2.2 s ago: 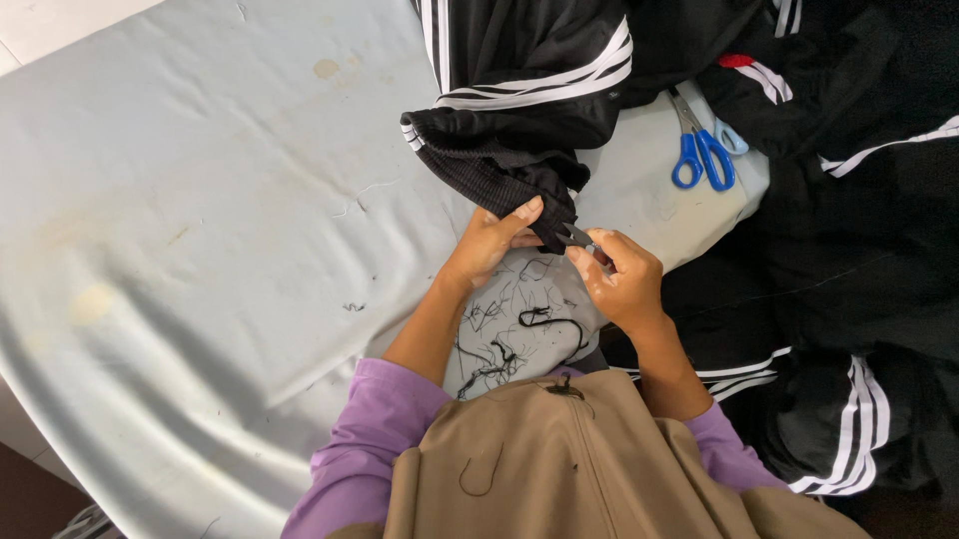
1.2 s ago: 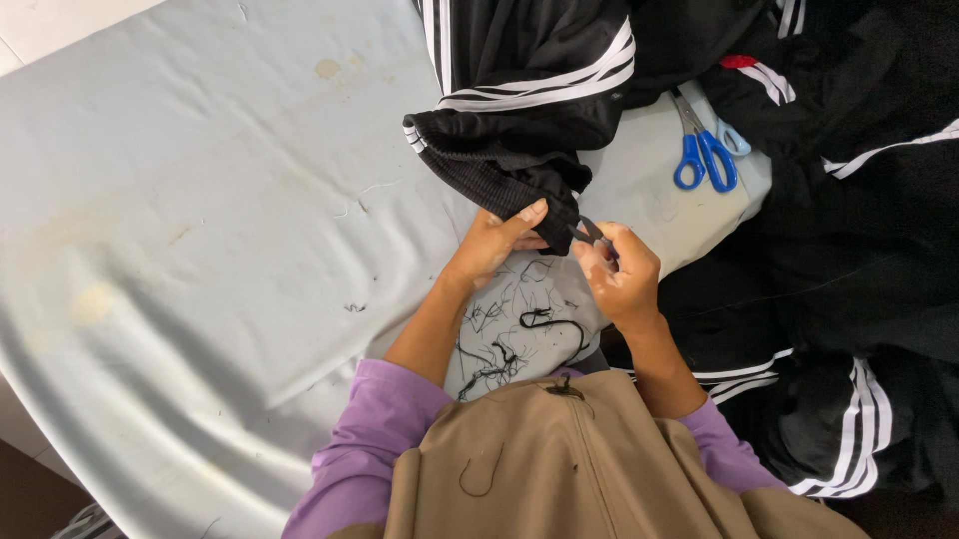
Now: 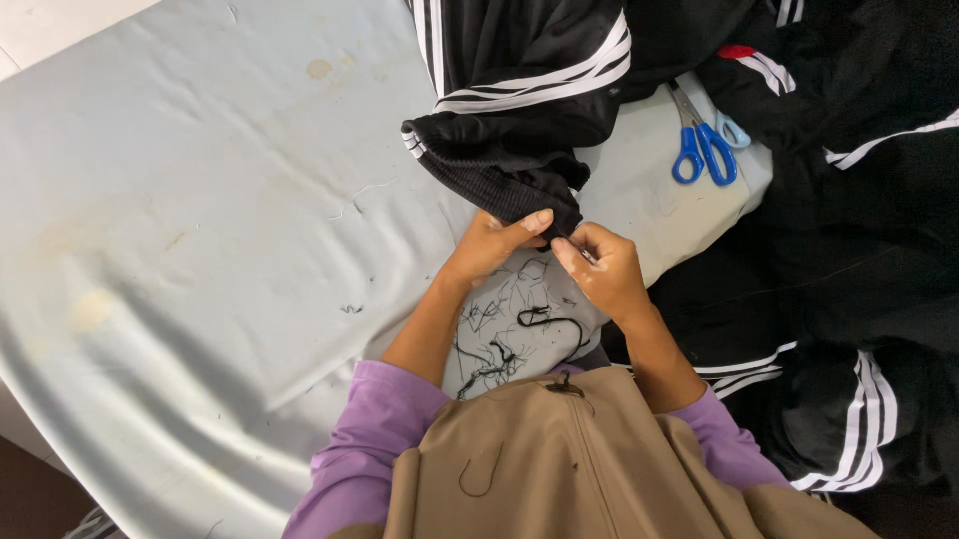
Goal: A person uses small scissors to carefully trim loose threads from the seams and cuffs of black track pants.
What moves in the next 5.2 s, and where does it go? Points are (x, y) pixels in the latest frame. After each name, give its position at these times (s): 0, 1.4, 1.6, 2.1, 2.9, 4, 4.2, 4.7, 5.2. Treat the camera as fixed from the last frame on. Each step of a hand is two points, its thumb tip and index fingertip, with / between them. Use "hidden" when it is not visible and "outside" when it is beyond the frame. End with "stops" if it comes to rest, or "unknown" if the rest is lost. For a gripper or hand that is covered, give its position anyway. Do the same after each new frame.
black track pants with white stripes: (521, 106) (517, 104) (518, 104) (518, 107) (516, 109) (519, 108) (519, 102) (519, 86) (516, 92)
small thread snips: (586, 253) (608, 225) (600, 223) (583, 241) (587, 263) (588, 237) (581, 230) (599, 231) (626, 204)
right hand: (561, 240)/(571, 259) (580, 222)/(576, 235) (573, 221)/(573, 227) (562, 241)/(565, 255) (556, 282)/(563, 289) (571, 228)/(573, 232) (574, 228)/(576, 233) (576, 218)/(579, 222) (596, 201)/(593, 209)

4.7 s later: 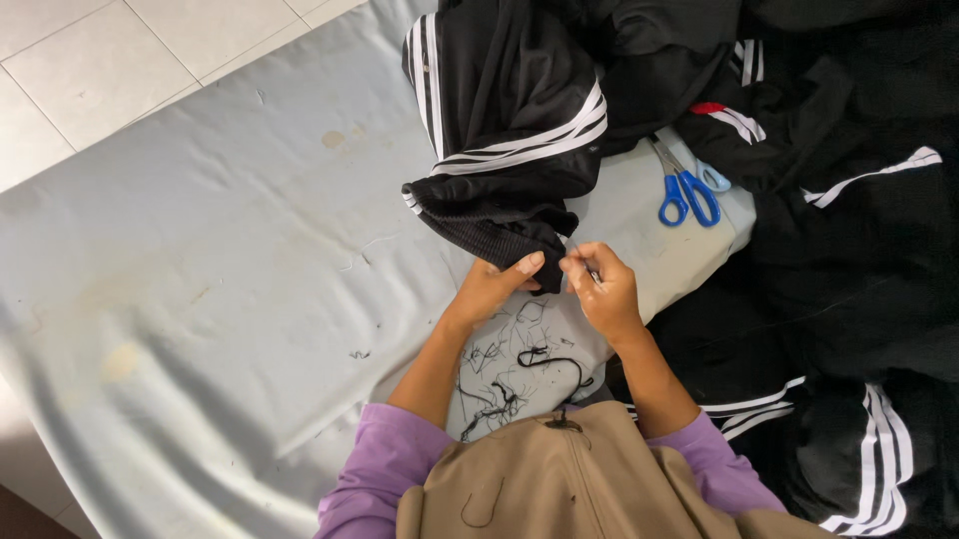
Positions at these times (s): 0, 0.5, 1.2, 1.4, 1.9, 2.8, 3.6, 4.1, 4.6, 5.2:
small thread snips: (589, 269) (612, 244) (596, 259) (590, 263) (559, 295) (582, 285) (577, 266) (578, 273) (585, 264) (599, 262)
right hand: (566, 258)/(569, 262) (583, 241)/(581, 249) (574, 258)/(572, 267) (571, 261)/(566, 273) (539, 280)/(544, 272) (561, 272)/(565, 287) (557, 271)/(559, 282) (560, 257)/(558, 274) (571, 255)/(567, 253) (585, 254)/(577, 260)

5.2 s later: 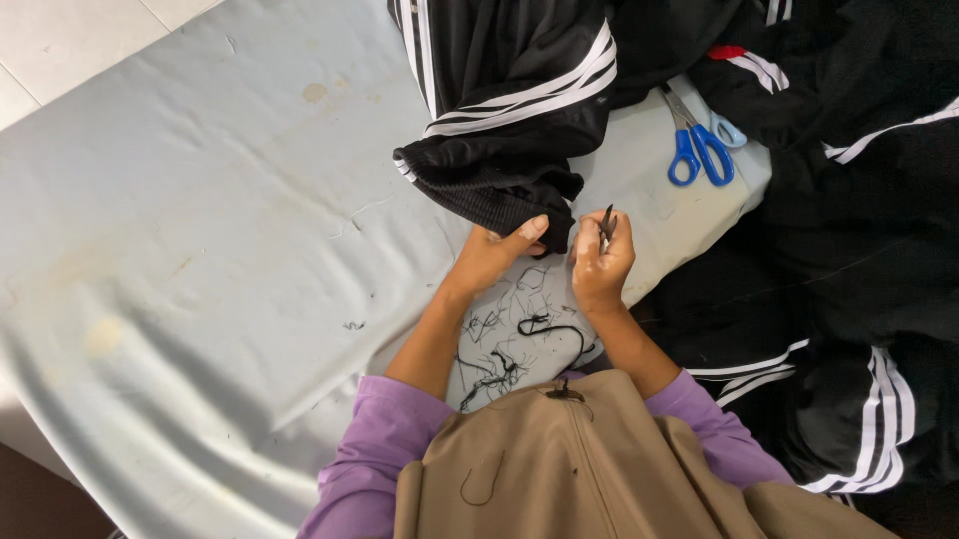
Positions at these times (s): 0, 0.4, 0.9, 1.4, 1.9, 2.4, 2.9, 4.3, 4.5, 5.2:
black track pants with white stripes: (506, 114) (505, 113) (502, 111) (502, 109) (504, 112) (501, 109) (501, 113) (483, 84) (482, 95) (503, 110)
small thread snips: (605, 228) (597, 230) (576, 254) (595, 217) (589, 219) (606, 223) (609, 238) (607, 167) (594, 173) (608, 176)
left hand: (548, 221)/(545, 214) (545, 218)/(543, 213) (535, 211)/(533, 204) (532, 206)/(533, 196) (543, 214)/(538, 200) (537, 207)/(534, 196) (518, 197)/(540, 208) (319, 173)/(346, 150) (327, 172)/(351, 152) (356, 177)/(384, 159)
right hand: (590, 219)/(582, 225) (584, 220)/(577, 228) (554, 234)/(558, 237) (577, 208)/(583, 214) (577, 206)/(576, 205) (590, 209)/(579, 207) (587, 226)/(581, 220) (613, 121)/(599, 117) (594, 114)/(582, 129) (609, 148)/(577, 136)

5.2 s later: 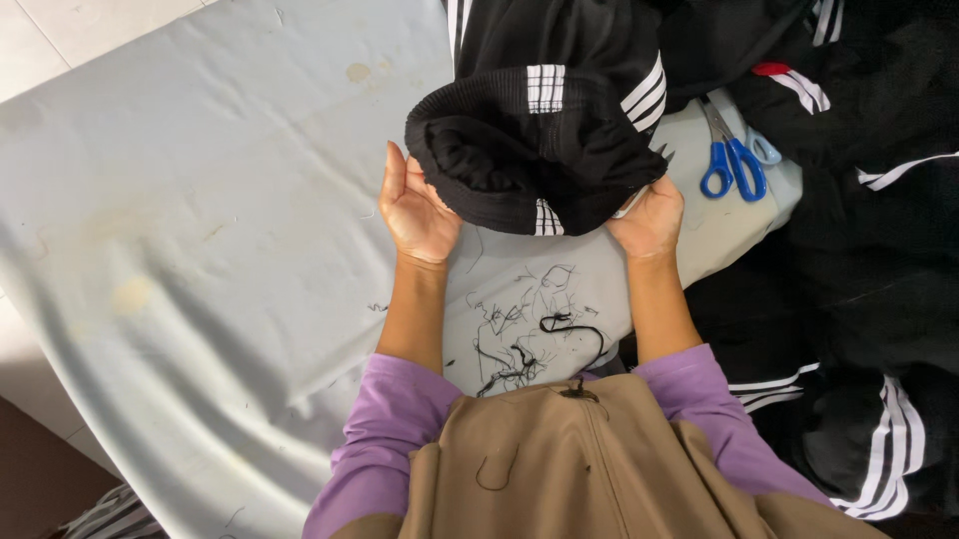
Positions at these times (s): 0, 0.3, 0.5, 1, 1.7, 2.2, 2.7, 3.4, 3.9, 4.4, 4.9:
small thread snips: (644, 180) (647, 179) (647, 178) (647, 179) (636, 227) (585, 218) (574, 217) (635, 224) (603, 209) (588, 222) (581, 237)
left hand: (394, 159)/(424, 144) (401, 158)/(456, 141) (411, 157)/(479, 144) (426, 157)/(504, 149) (513, 179)/(522, 173) (523, 183)/(532, 184) (537, 198)/(535, 204) (527, 180)/(536, 184) (538, 192)/(538, 196) (544, 199)/(542, 200) (547, 201)/(543, 203)
right hand: (648, 152)/(617, 138) (648, 156)/(617, 138) (646, 155)/(616, 139) (643, 154)/(613, 142) (586, 201)/(590, 195) (552, 190)/(551, 187) (564, 204)/(563, 212) (591, 222)/(604, 262) (564, 203)/(566, 198) (556, 223)/(561, 227) (551, 228)/(561, 246)

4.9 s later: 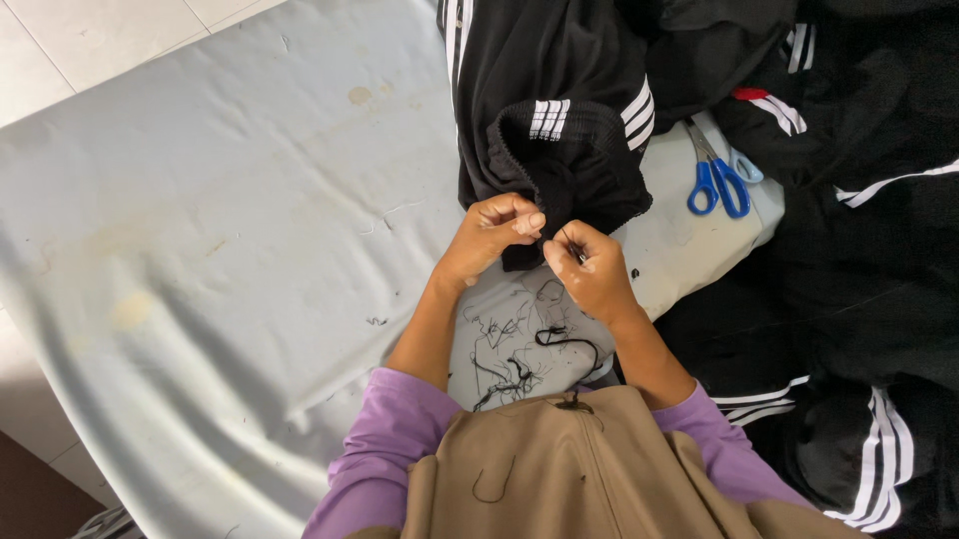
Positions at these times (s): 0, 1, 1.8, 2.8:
small thread snips: (577, 252) (589, 240) (591, 251) (602, 217)
right hand: (549, 243)/(558, 260) (568, 216)/(568, 226) (562, 240)/(563, 242) (577, 215)/(571, 227)

